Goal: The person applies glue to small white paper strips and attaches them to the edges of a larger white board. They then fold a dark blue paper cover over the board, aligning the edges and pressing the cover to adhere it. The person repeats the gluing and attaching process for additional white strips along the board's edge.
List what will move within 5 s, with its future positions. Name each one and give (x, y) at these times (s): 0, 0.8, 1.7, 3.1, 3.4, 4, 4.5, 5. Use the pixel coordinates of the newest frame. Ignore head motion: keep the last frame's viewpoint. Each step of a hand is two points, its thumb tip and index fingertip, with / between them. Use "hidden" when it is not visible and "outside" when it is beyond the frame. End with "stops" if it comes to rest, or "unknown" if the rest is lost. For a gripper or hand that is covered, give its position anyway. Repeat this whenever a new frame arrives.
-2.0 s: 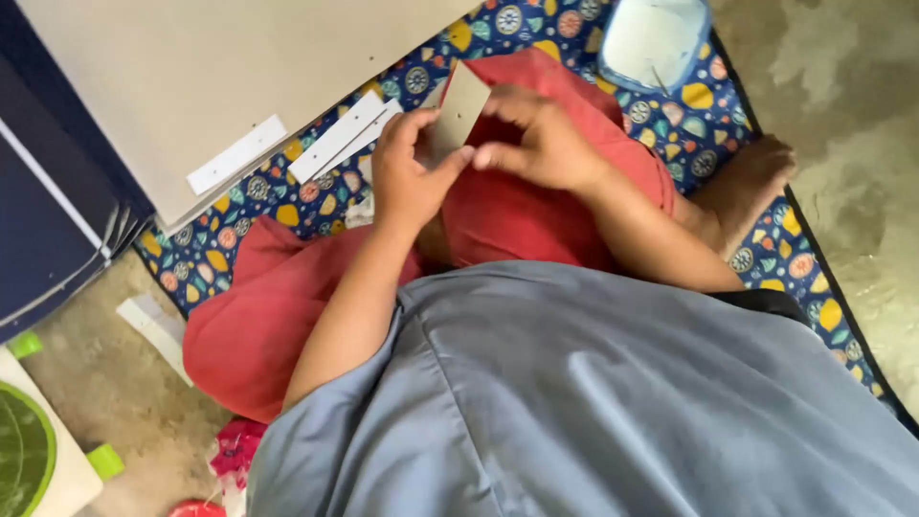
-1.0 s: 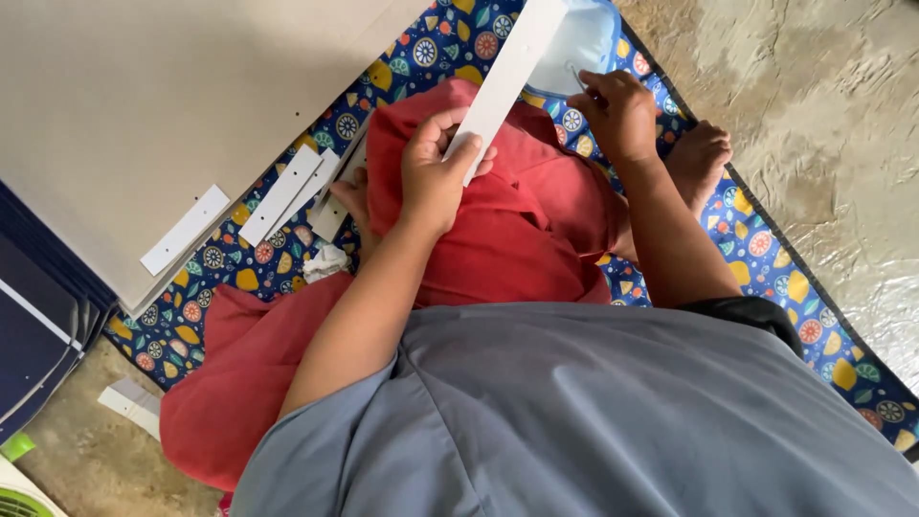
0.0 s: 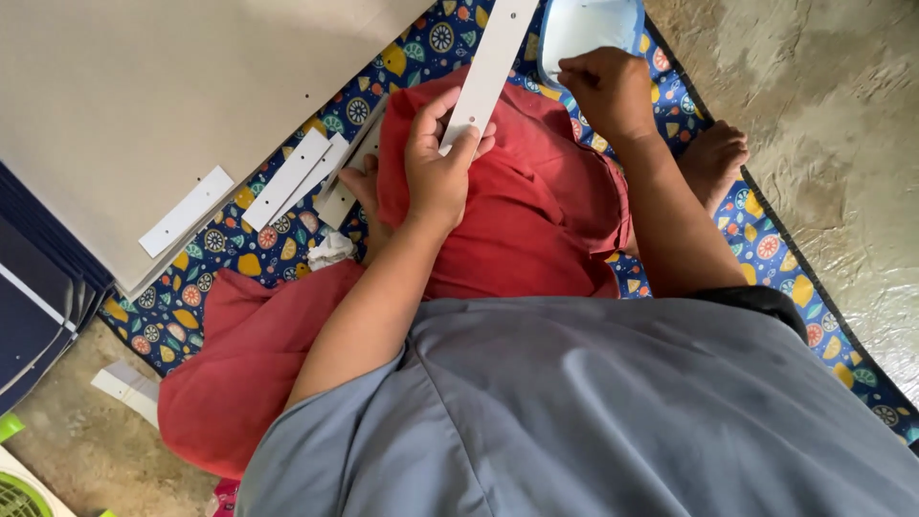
white paper strip with two holes: (491, 65) (496, 63) (494, 67) (510, 70) stops
thin glue brush: hidden (580, 78) (587, 87) (510, 119) (531, 101) (517, 127) (512, 117) (519, 127)
right hand: (567, 76)/(567, 64) (604, 59)/(610, 85) (621, 70)/(630, 99) (526, 125)/(537, 113) (546, 109)/(559, 109) (528, 133)/(546, 132) (536, 123)/(542, 116) (539, 126)/(551, 119)

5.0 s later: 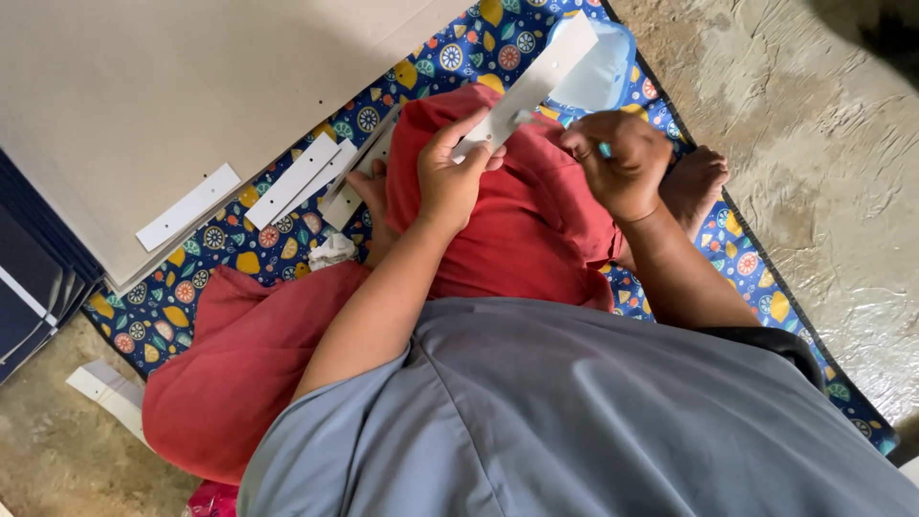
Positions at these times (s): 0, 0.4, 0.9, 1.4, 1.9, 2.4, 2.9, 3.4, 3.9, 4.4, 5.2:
white paper strip with two holes: (526, 88) (526, 98) (530, 101) (528, 96) (523, 98) (529, 98) (521, 88) (517, 84) (464, 37) outside outside
thin glue brush: (546, 128) (572, 80) (573, 86) (523, 139) (570, 93) (573, 85) (619, 61) (620, 85) (633, 90) stops
left hand: (485, 147)/(482, 110) (494, 151)/(494, 118) (496, 152)/(496, 118) (487, 150)/(485, 113) (486, 149)/(486, 113) (494, 153)/(492, 118) (485, 146)/(480, 111) (483, 146)/(476, 111) (439, 132)/(415, 114) (388, 66)/(371, 32) (388, 98)/(386, 94)
right hand: (559, 134)/(569, 129) (591, 86)/(605, 94) (588, 90)/(603, 101) (535, 150)/(545, 142) (597, 100)/(598, 102) (588, 92)/(600, 104) (650, 64)/(656, 75) (643, 87)/(645, 84) (481, 123)/(475, 97) outside (441, 11)/(444, 22)

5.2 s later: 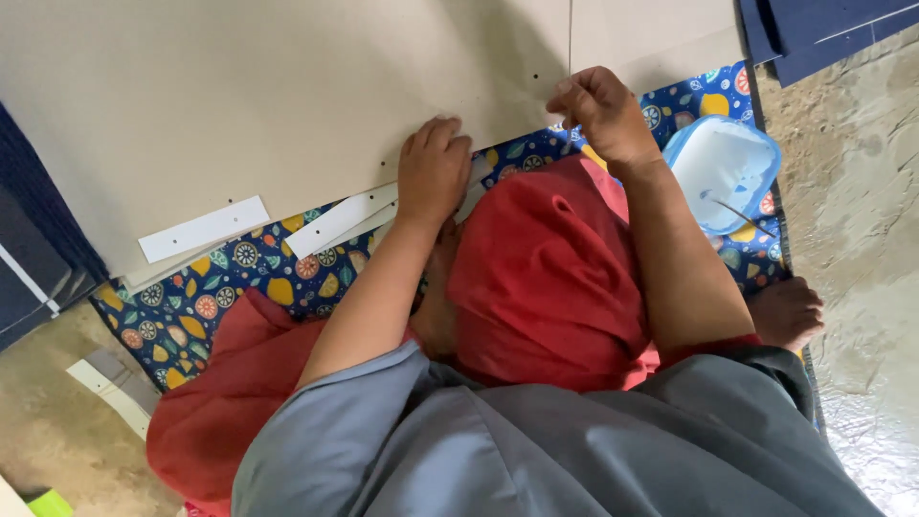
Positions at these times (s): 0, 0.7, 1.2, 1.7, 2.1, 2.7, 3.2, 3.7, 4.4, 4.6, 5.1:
white paper strip with two holes: (570, 43) (542, 48) (445, 83) (456, 77) (488, 65) (567, 53) (593, 48) (593, 63) (602, 49) (585, 54) (566, 61)
large beige and navy paper sheet: (345, 86) (345, 86) (345, 86) (345, 86) (345, 86) (345, 86) (345, 86) (355, 73) (352, 84) (348, 123) (348, 123)
left hand: (468, 150)/(466, 143) (465, 155)/(464, 151) (462, 160)/(463, 150) (460, 159)/(460, 154) (452, 146)/(452, 139) (462, 143)/(459, 125) (508, 124)/(516, 111) (513, 113)/(524, 102) (508, 141)/(512, 108) (470, 152)/(468, 125) (468, 149)/(467, 141)
right hand: (566, 87)/(562, 92) (536, 100)/(544, 101) (459, 122)/(474, 129) (466, 116)/(474, 120) (488, 94)/(492, 105) (560, 87)/(554, 97) (585, 87)/(571, 106) (584, 104)/(568, 100) (586, 105)/(577, 95) (571, 105)/(567, 91) (554, 108)/(552, 95)

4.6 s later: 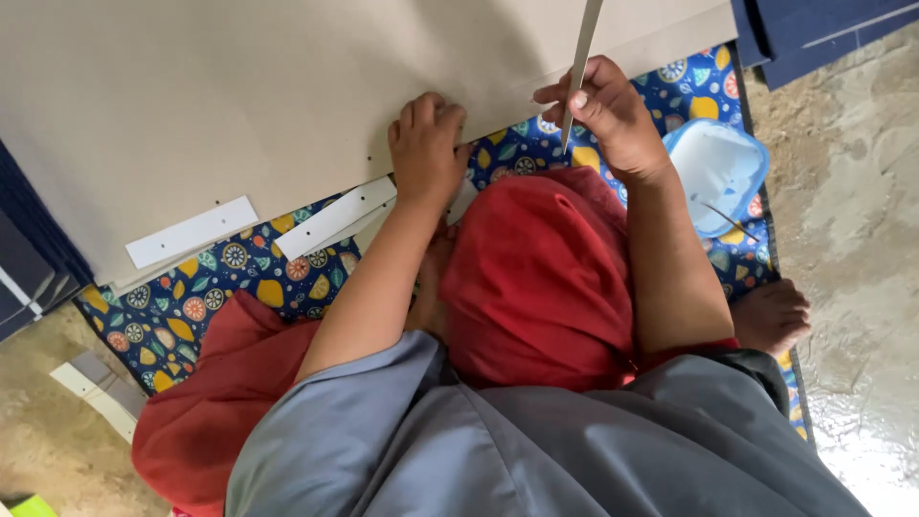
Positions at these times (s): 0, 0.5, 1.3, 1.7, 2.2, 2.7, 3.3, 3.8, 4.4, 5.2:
white paper strip with two holes: (583, 50) (563, 57) (463, 123) (464, 133) (466, 136) (467, 138) (477, 137) stops
left hand: (461, 147)/(459, 119) (459, 144)/(458, 136) (411, 173)/(393, 179) (420, 152)/(419, 149) stops
right hand: (568, 103)/(563, 88) (550, 106)/(547, 91) (501, 140)/(499, 100) (505, 143)/(495, 103) (508, 145)/(498, 108) (509, 149)/(497, 108) (536, 142)/(529, 105) (535, 142)/(526, 114) stops

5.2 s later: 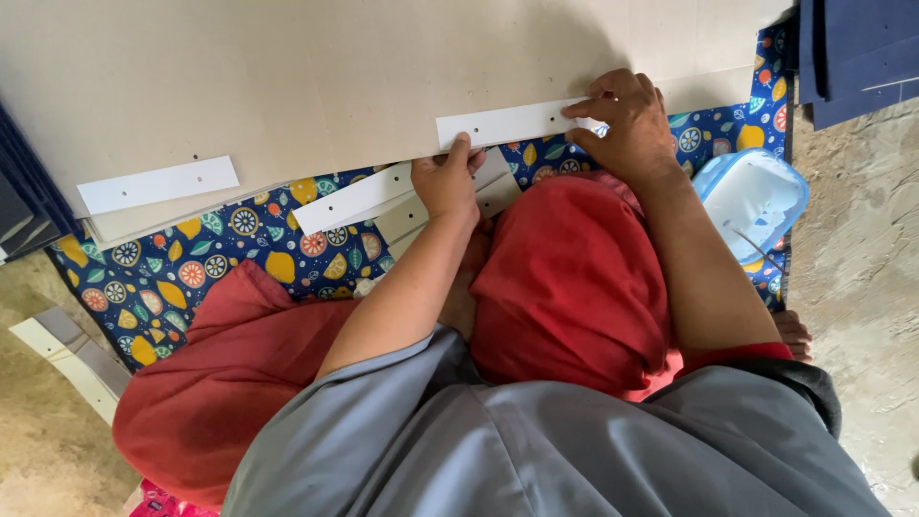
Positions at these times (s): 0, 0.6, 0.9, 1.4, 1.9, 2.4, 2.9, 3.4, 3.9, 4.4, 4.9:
white paper strip with two holes: (520, 124) (518, 108) (520, 99) (526, 94) (532, 83) (530, 79) (537, 78) (538, 93) (548, 115) (547, 112) hidden
large beige and navy paper sheet: (366, 79) (366, 79) (366, 79) (366, 79) (366, 79) (366, 79) (366, 79) (366, 79) (440, 49) (438, 50) outside
left hand: (462, 137)/(450, 131) (464, 126)/(455, 122) (469, 118)/(461, 118) (501, 145)/(497, 122) (495, 136)/(487, 91) (480, 120)/(491, 79) (484, 118)/(498, 77) (479, 133)/(473, 70) (487, 150)/(480, 93) (487, 144)/(473, 84) (477, 125)/(455, 47)
right hand: (573, 134)/(570, 112) (579, 106)/(568, 99) (575, 104)/(566, 93) (584, 98)/(572, 88) (587, 82)/(579, 76) (586, 96)/(578, 63) (606, 96)/(594, 56) (694, 85)/(712, 73) (756, 67)/(737, 85) (749, 62)/(760, 42) (559, 110)/(557, 111)

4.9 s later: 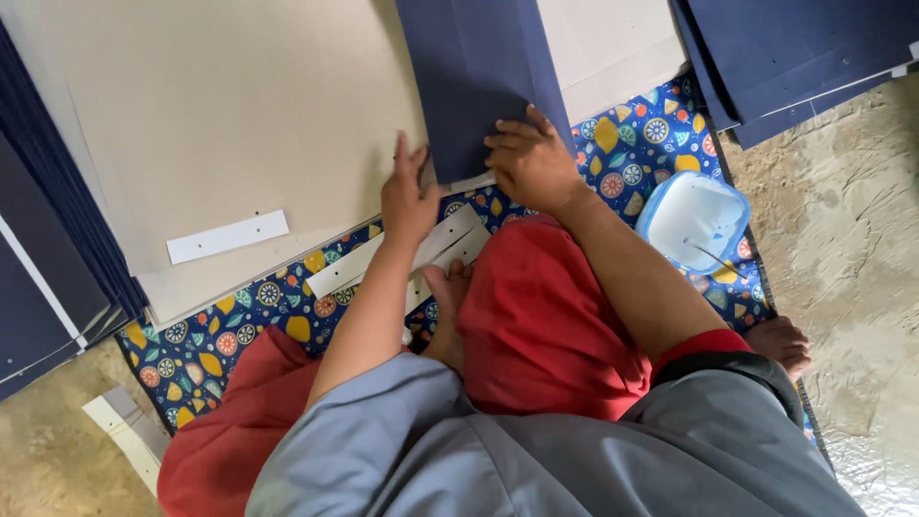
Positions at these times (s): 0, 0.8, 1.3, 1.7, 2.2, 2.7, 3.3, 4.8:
large beige and navy paper sheet: (316, 103) (308, 95) (309, 87) (268, 213) (251, 473) outside outside outside
left hand: (431, 186)/(400, 132) (518, 179)/(501, 139) (549, 185)/(547, 120) (443, 258)/(474, 232) (321, 412)/(338, 397) (309, 486)/(256, 499) (314, 499)/outside (441, 460)/(423, 484)
right hand: (492, 163)/(492, 164) (570, 103)/(583, 86) (581, 103)/(587, 100) (549, 229)/(553, 188) (396, 413)/(369, 382) (340, 445)/(320, 429) (376, 459)/(368, 449) (535, 417)/(544, 394)

